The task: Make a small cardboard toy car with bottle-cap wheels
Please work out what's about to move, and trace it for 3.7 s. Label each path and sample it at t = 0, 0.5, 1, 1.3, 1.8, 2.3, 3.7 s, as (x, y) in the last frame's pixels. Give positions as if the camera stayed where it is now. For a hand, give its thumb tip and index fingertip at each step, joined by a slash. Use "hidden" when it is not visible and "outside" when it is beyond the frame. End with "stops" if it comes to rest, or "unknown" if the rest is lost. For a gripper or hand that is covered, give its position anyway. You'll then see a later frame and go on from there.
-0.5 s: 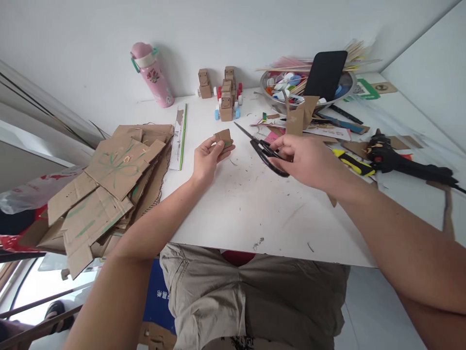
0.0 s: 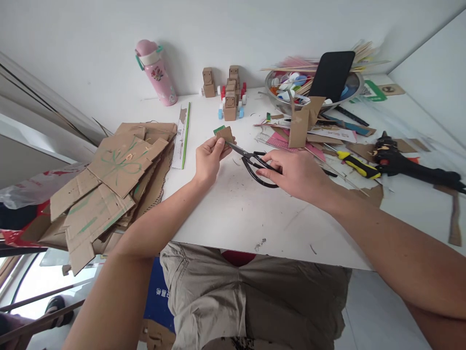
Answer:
right hand: (250, 169)/(257, 170) (250, 169)/(258, 169) (247, 169)/(258, 171) (237, 168)/(255, 174) (239, 166)/(256, 174) (248, 170)/(254, 170) (241, 163)/(251, 176)

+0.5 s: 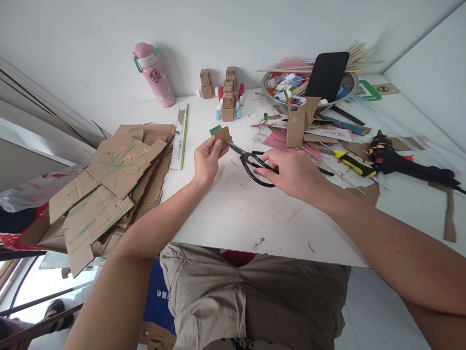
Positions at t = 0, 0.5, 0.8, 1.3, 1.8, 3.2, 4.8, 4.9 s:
black scissors: (252, 162) (251, 163) (254, 164) (253, 164) (250, 163) (254, 162) (261, 173) (261, 173)
yellow and black screwdriver: (351, 161) (351, 161) (351, 161) (351, 161) (351, 161) (351, 161) (345, 158) (334, 161)
right hand: (248, 169)/(256, 169) (245, 169)/(256, 171) (235, 169)/(253, 174) (236, 167)/(254, 174) (246, 170)/(252, 170) (238, 163)/(249, 176) (332, 161)/(348, 165) (328, 165)/(336, 168)

